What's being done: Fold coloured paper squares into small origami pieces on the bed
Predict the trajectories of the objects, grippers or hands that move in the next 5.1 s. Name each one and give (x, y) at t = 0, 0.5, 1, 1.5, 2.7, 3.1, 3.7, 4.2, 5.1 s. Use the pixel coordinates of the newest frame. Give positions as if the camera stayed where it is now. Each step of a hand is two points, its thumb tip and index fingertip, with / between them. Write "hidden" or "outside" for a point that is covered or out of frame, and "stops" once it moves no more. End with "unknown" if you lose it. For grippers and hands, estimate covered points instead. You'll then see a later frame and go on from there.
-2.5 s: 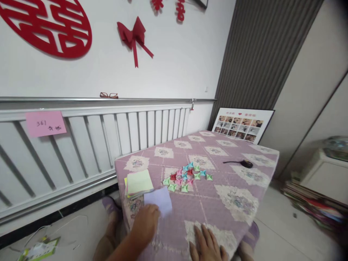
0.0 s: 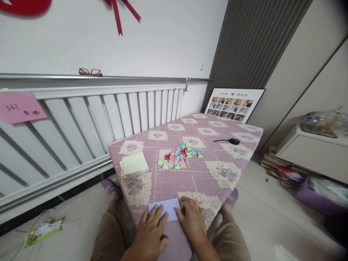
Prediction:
lavender paper square: (165, 210) (168, 210) (165, 210) (166, 217) (167, 217) (167, 219) (171, 218) (172, 217) (153, 235)
left hand: (164, 237)/(168, 214) (160, 236)/(163, 211) (151, 223)/(156, 207) (153, 228)/(159, 219) (152, 219)/(149, 224) (150, 218)/(150, 221) (156, 227)/(163, 220) (159, 227)/(162, 223) (144, 201)/(145, 205)
right hand: (179, 208)/(181, 209) (159, 236)/(157, 211) (176, 230)/(177, 210) (165, 228)/(162, 226) (168, 223)/(172, 231) (171, 224)/(172, 227) (173, 227)/(172, 227) (170, 230)/(172, 229) (162, 228)/(163, 236)

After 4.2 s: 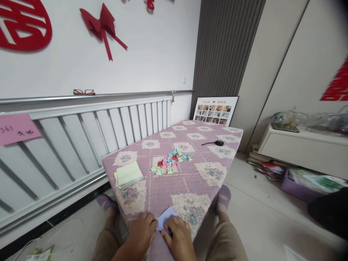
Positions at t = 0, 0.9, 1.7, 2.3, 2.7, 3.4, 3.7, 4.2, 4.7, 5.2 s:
lavender paper square: (166, 218) (148, 235) (162, 221) (161, 219) stops
left hand: (154, 230)/(158, 226) (138, 203)/(138, 206) (151, 243)/(160, 224) (152, 238)/(160, 227) (148, 227)/(149, 230) (148, 222)/(146, 229) (147, 222)/(148, 223) (155, 239)/(162, 226) (153, 240)/(161, 229) (147, 239)/(147, 227)
right hand: (165, 231)/(166, 229) (156, 227)/(157, 234) (168, 220)/(166, 217) (168, 235)/(163, 231) (165, 226)/(166, 230) (164, 223)/(167, 228) (164, 222)/(166, 226) (167, 222)/(167, 206) (165, 224)/(163, 224) (160, 225)/(159, 231)

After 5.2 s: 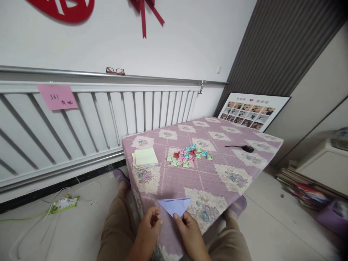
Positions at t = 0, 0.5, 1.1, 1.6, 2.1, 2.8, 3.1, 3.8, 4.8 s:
lavender paper square: (175, 207) (169, 220) (164, 230) (167, 230) (171, 229) (166, 223) (168, 225) (172, 223) (177, 226)
left hand: (159, 220)/(160, 210) (170, 224)/(169, 226) (165, 228)/(167, 226) (165, 228)/(167, 208) (166, 221)/(170, 209) (164, 222)/(168, 212) (168, 222)/(171, 208) (169, 222)/(173, 207) (169, 224)/(177, 213)
right hand: (175, 213)/(172, 218) (171, 223)/(166, 220) (183, 227)/(181, 230) (173, 230)/(170, 238) (173, 228)/(168, 227) (171, 228)/(165, 231) (174, 225)/(170, 222) (176, 226)/(173, 218) (179, 224)/(175, 216)

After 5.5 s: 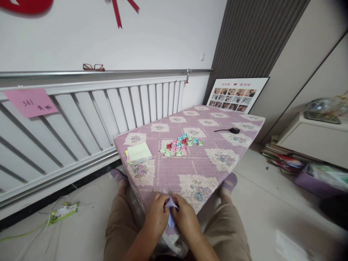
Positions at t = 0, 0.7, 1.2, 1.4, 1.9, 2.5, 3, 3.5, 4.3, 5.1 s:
left hand: (163, 209)/(171, 199) (165, 205)/(169, 200) (162, 211)/(170, 205) (161, 213)/(171, 201) (164, 211)/(175, 203) (166, 218)/(174, 209) (173, 241)/(174, 216) (171, 250)/(174, 222) (166, 237)/(173, 221) (158, 229)/(155, 206)
right hand: (176, 207)/(170, 196) (175, 205)/(173, 195) (181, 210)/(172, 202) (183, 212)/(173, 203) (181, 212)/(173, 203) (180, 221)/(172, 209) (176, 233)/(172, 209) (166, 232)/(163, 205) (171, 205)/(169, 196) (174, 197)/(175, 201)

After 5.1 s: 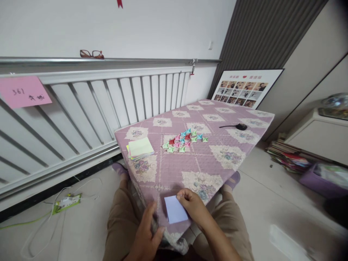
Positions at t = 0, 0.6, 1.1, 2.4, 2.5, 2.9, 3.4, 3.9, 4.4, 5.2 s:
lavender paper square: (176, 209) (170, 201) (169, 208) (169, 206) stops
left hand: (160, 227)/(157, 203) (169, 204)/(171, 205) (164, 204)/(166, 202) (162, 212)/(167, 208) (163, 215)/(168, 208) (163, 223)/(168, 212) (160, 225)/(169, 216) (160, 226)/(168, 216) (160, 226)/(166, 212) (156, 231)/(169, 219)
right hand: (177, 195)/(178, 199) (177, 203)/(181, 207) (177, 208)/(175, 195) (178, 213)/(174, 209) (177, 212)/(173, 208) (175, 220)/(170, 210) (173, 207)/(173, 193) (176, 209)/(174, 208) (176, 216)/(170, 211) (171, 208)/(172, 200)

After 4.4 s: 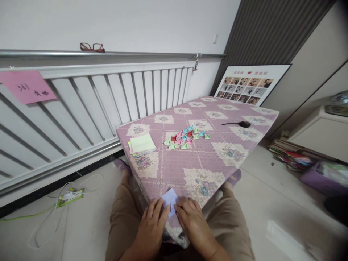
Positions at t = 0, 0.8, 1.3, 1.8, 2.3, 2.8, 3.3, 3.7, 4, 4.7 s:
left hand: (162, 221)/(169, 208) (159, 226)/(171, 215) (157, 212)/(159, 194) (162, 196)/(168, 197) (165, 206)/(167, 207) (168, 197)/(165, 201) (165, 198)/(164, 199) (164, 200)/(165, 198) (165, 202)/(170, 196) (166, 205)/(170, 200)
right hand: (179, 212)/(172, 206) (173, 203)/(174, 196) (174, 202)/(175, 204) (181, 197)/(176, 198) (181, 207)/(179, 207) (179, 199)/(182, 205) (173, 208)/(168, 198) (177, 219)/(172, 202) (178, 214)/(174, 201) (174, 208)/(171, 198)

